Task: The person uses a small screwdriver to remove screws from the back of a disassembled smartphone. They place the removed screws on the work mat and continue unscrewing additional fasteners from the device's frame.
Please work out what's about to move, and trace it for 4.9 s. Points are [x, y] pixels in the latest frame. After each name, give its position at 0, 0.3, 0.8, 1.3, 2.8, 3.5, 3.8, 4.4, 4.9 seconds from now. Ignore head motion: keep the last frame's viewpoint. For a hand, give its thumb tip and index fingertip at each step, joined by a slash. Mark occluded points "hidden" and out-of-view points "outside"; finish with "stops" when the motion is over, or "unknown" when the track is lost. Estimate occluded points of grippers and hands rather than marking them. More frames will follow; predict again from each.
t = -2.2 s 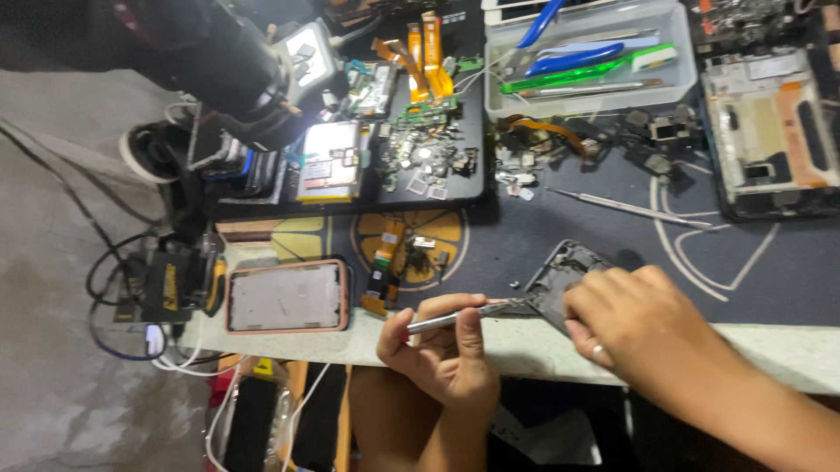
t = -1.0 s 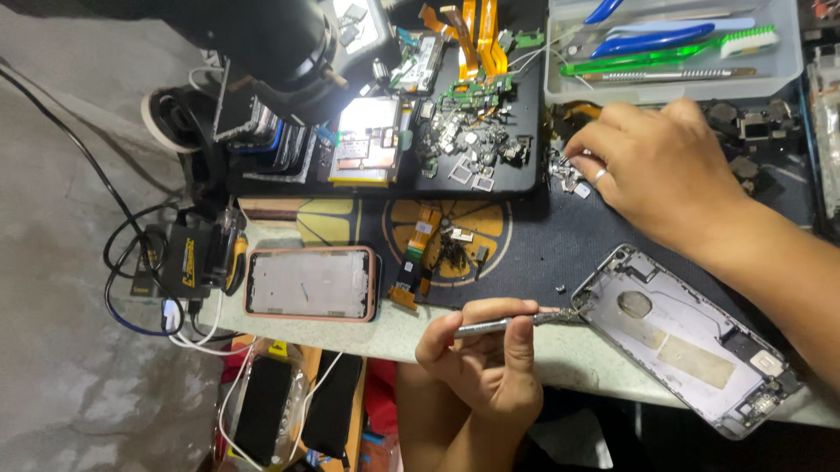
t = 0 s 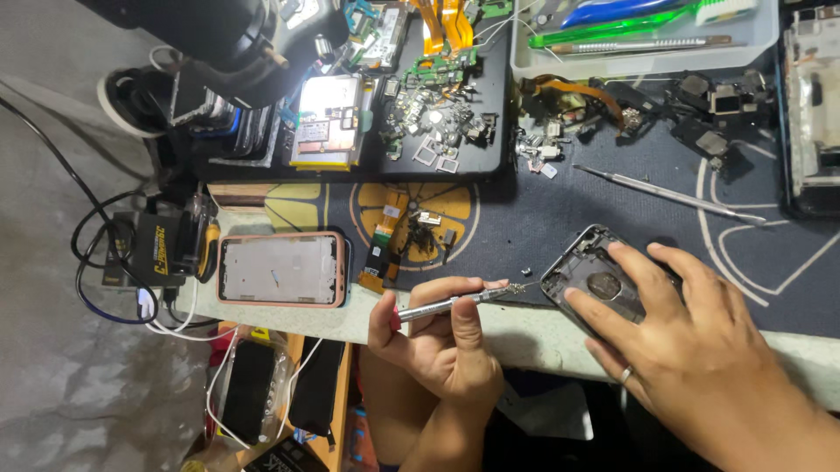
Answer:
silver precision screwdriver with red cap: [448, 304] [440, 308] [444, 306] [438, 301] [424, 323] [440, 293] [467, 302] [506, 301] [509, 299]
gray smartphone back housing: [623, 299] [677, 320] [713, 318] [662, 283] [619, 322] [643, 306] [680, 308] stops
left hand: [462, 300]/[389, 291] [452, 304]/[378, 302] [457, 304]/[384, 300] [451, 299]/[378, 298] [438, 328]/[367, 321] [449, 303]/[380, 289] [478, 301]/[410, 296] [517, 305]/[472, 293] [522, 303]/[476, 287]
right hand: [595, 342]/[575, 289] [633, 338]/[603, 272] [660, 297]/[625, 246] [638, 339]/[604, 287] [540, 137]/[539, 127] [651, 355]/[647, 269] [667, 357]/[667, 280] [663, 380]/[667, 289] [663, 383]/[661, 291]

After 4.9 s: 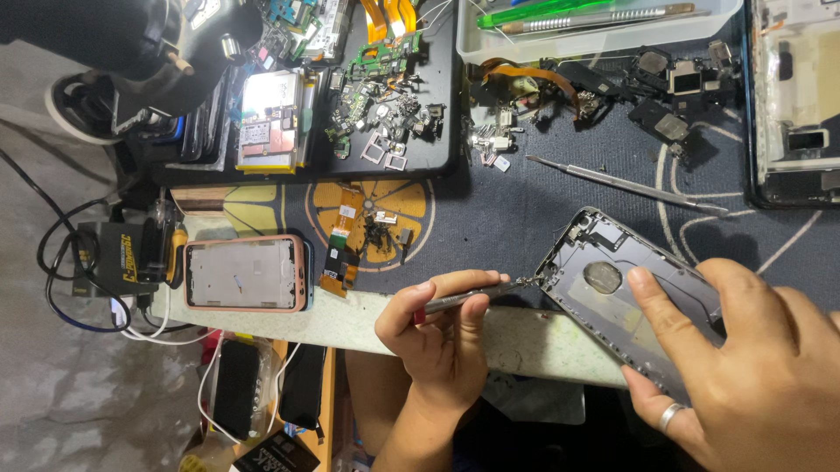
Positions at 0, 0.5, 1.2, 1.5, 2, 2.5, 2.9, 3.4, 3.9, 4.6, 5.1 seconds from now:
silver precision screwdriver with red cap: [465, 298] [467, 297] [467, 300] [467, 301] [473, 299] [472, 309] [472, 310] [472, 312] [477, 310] [511, 370] [535, 382]
left hand: [481, 301]/[429, 288] [484, 302]/[434, 290] [484, 304]/[438, 299] [487, 304]/[441, 301] [500, 300]/[443, 298] [497, 306]/[441, 308] [498, 307]/[440, 310] [499, 310]/[440, 310] [500, 309]/[445, 312] [542, 383]/[523, 358] [553, 420]/[550, 328]
right hand: [638, 376]/[634, 282] [641, 374]/[637, 281] [640, 373]/[634, 279] [638, 374]/[634, 278] [641, 374]/[634, 278] [642, 371]/[632, 277] [654, 371]/[633, 283] [659, 367]/[630, 295] [663, 372]/[629, 296] [632, 389]/[629, 288] [635, 390]/[634, 288]

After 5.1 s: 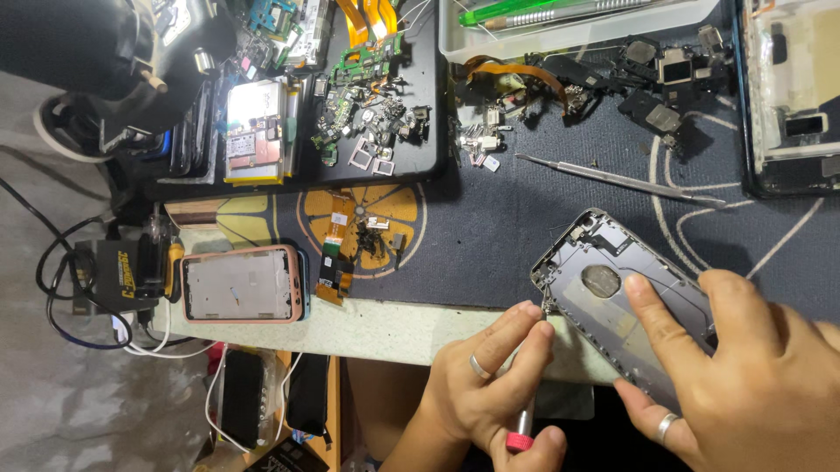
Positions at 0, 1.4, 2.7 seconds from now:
silver precision screwdriver with red cap: [530, 387] [475, 322] [473, 348]
gray smartphone back housing: [637, 313] [635, 332] [645, 324]
left hand: [549, 424]/[544, 332] [500, 318]/[446, 340] [502, 330]/[449, 372]
right hand: [636, 389]/[631, 285] [630, 402]/[623, 290] [652, 395]/[631, 290]

